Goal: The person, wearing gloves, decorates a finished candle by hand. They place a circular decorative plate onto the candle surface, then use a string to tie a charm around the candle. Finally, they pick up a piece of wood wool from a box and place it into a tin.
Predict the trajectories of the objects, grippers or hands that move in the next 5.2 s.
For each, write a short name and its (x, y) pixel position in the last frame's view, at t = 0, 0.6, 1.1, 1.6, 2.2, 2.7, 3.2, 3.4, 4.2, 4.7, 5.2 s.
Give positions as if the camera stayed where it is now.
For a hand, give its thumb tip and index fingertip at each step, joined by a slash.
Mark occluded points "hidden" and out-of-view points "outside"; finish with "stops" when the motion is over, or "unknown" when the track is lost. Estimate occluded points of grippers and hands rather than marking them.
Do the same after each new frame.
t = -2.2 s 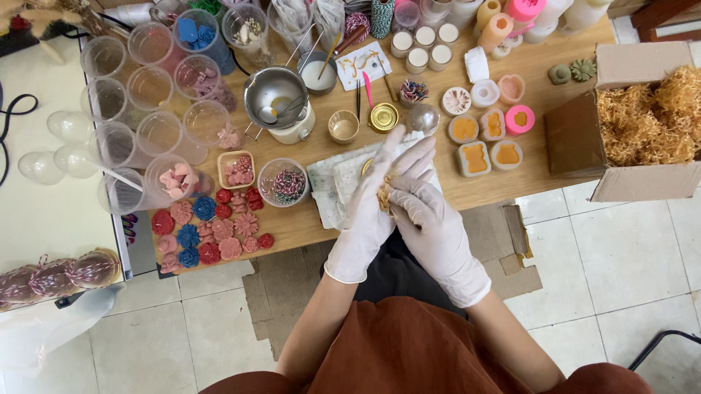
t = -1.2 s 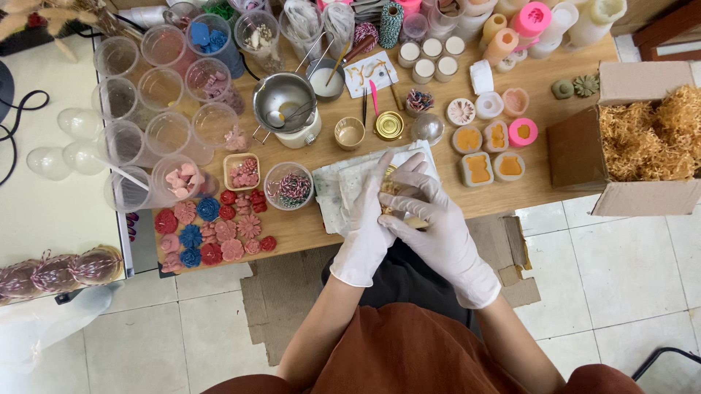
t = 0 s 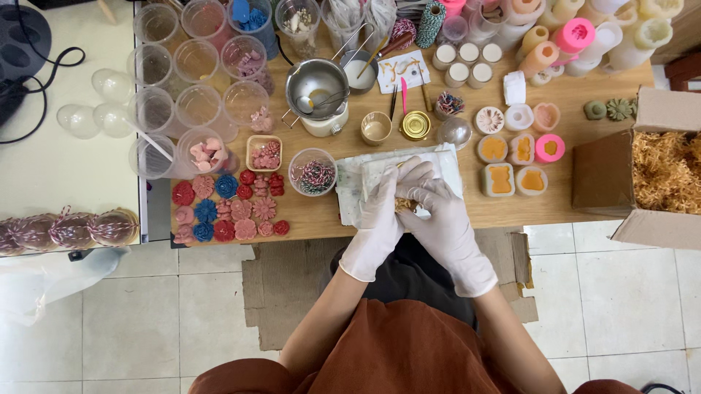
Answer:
clump of wood wool: (405, 202) (439, 163) (420, 166) (416, 161) (410, 178) stops
left hand: (389, 167)/(419, 157) (356, 156)/(374, 140) (369, 185)/(370, 168) (392, 186)/(390, 167) (401, 191)/(399, 173) (412, 185)/(411, 169) (404, 185)/(405, 176) (405, 186)/(404, 179) (391, 185)/(385, 174) (406, 183)/(404, 175) (409, 184)/(406, 173)
right hand: (403, 213)/(399, 193) (439, 170)/(443, 155) (423, 168)/(424, 165) (428, 166)/(426, 164) (421, 178)/(429, 172) (417, 180)/(419, 174) (418, 178)/(421, 160) (410, 184)/(412, 173) (423, 176)/(421, 163) (420, 177)/(418, 161) (419, 185)/(423, 166)

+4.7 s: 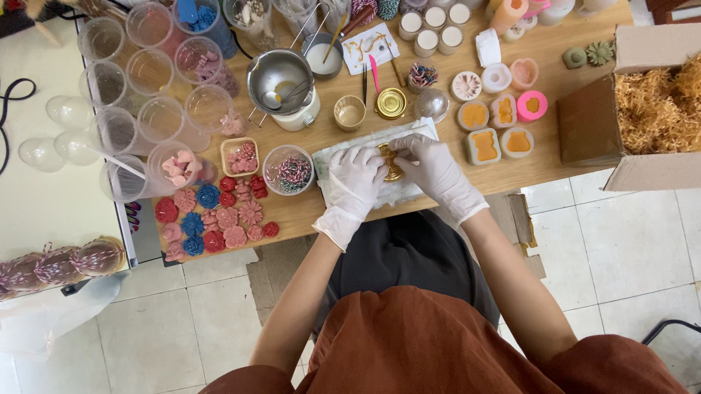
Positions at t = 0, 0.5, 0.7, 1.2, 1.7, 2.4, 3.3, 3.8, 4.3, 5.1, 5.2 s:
left hand: (384, 170)/(382, 162) (387, 171)/(382, 160) (376, 167)/(377, 158) (383, 178)/(382, 164) (383, 177)/(380, 164) (371, 175)/(373, 163) (464, 24)/(468, 2) outside outside (496, 36)/outside (494, 42)/(488, 6)
right hand: (397, 162)/(394, 146) (398, 171)/(399, 150) (405, 157)/(403, 145) (399, 168)/(398, 149) (394, 167)/(390, 153) (406, 161)/(410, 150) outside outside outside outside outside

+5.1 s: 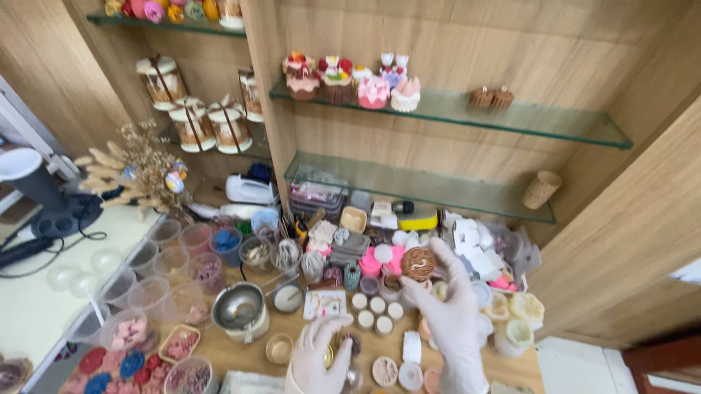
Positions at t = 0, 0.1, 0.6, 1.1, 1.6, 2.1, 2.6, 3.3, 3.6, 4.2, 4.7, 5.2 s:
brown mooncake-shaped candle: (418, 264) (390, 303) (331, 364) outside outside outside outside stops
small brown decorative piece: hidden hidden hidden hidden hidden hidden hidden hidden (400, 279) (366, 311) outside outside
left hand: (347, 344)/(345, 320) (332, 349)/(328, 327) (264, 355)/(268, 334) (247, 382)/(258, 368) outside/(224, 392) outside outside outside outside outside outside outside
right hand: (405, 282)/(431, 244) (379, 320)/(400, 282) (319, 382)/(342, 348) outside outside outside (369, 350)/(380, 349) (392, 283)/(400, 282) (398, 280)/(404, 276) (365, 311)/(372, 298) outside outside

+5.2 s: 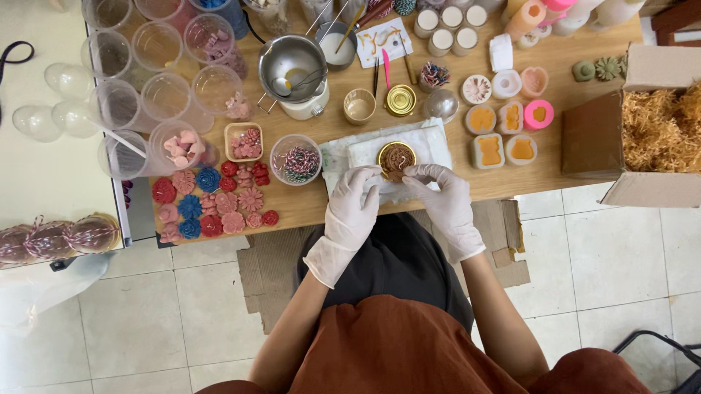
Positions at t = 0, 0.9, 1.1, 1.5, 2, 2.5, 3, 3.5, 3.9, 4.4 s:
clear plastic dome: (440, 105) (440, 105) (440, 105) (440, 105) (441, 97) (456, 97) (448, 98) (430, 109) stops
clear plastic dome: (74, 117) (74, 117) (74, 117) (74, 117) (74, 117) (74, 117) (74, 117) (74, 117) (74, 117) (61, 121)
left hand: (375, 188)/(376, 168) (369, 190)/(369, 175) (369, 190)/(370, 175) (369, 186)/(370, 170) (374, 185)/(375, 166) (398, 176)/(390, 147) (384, 187)/(371, 155) (321, 211)/(306, 186) (49, 179)/(30, 161) (69, 132)/(33, 103)
right hand: (407, 181)/(409, 171) (393, 176)/(394, 168) (394, 174)/(394, 169) (462, 105)/(468, 91) (442, 111)/(437, 86) (492, 90)/(477, 75) (464, 84)/(476, 66) (434, 119)/(437, 87) (381, 112)/(382, 74) (290, 182)/(271, 157)

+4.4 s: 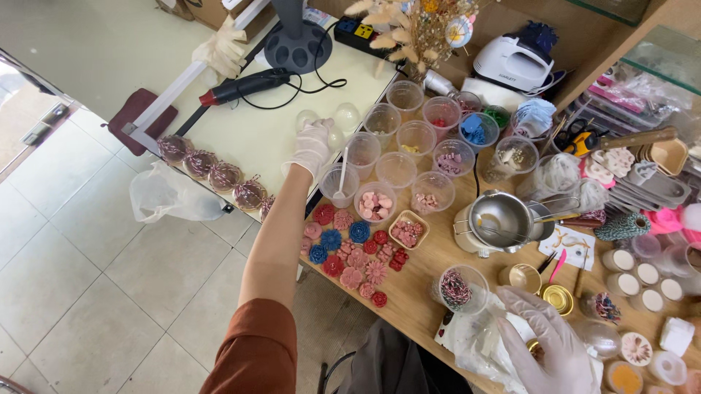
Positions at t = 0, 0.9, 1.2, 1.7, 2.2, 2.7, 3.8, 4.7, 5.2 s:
clear plastic dome: (330, 137) (551, 374) (570, 379) (547, 360) (543, 363) (553, 361) stops
red and white twine: hidden hidden hidden hidden hidden (457, 282) (640, 317) (661, 342) outside
left hand: (330, 147)/(332, 121) outside/(577, 348) outside/(567, 350) (527, 375)/(535, 331) (497, 349)/(500, 321) (449, 317)/(455, 295) (486, 298)/(483, 290) (645, 349)/(654, 322) (626, 346)/(621, 353)
right hand: (501, 327)/(507, 299) outside/(600, 376) outside/(611, 380) (545, 373)/(575, 351) (531, 378)/(568, 349) (452, 288)/(458, 279) outside outside/(699, 357) outside

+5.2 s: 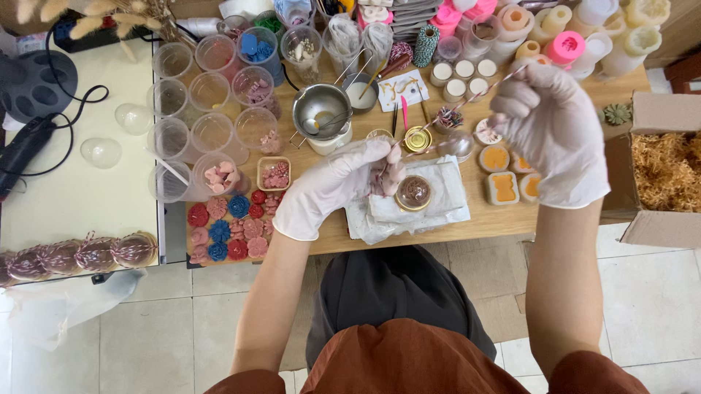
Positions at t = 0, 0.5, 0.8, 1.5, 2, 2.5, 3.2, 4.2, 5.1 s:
red and white twine: (451, 112) (442, 127) (451, 120) (426, 164) (464, 143) (473, 159) (405, 209) (400, 211) (435, 198)
left hand: (384, 149)/(391, 155) (368, 156)/(361, 177) (373, 143)/(388, 148) (416, 146)/(423, 161) (394, 166)/(392, 185) (359, 211)/(356, 225) (285, 252)/(283, 259) (375, 229)/(364, 202) (411, 183)/(399, 160)
right hand: (533, 73)/(531, 90) (531, 93)/(531, 91) (533, 88)/(532, 95) (442, 154)/(446, 149) (551, 58)/(548, 67) (591, 77)/(598, 85) (505, 153)/(506, 157) (411, 201)/(410, 198) (435, 184)/(433, 176)

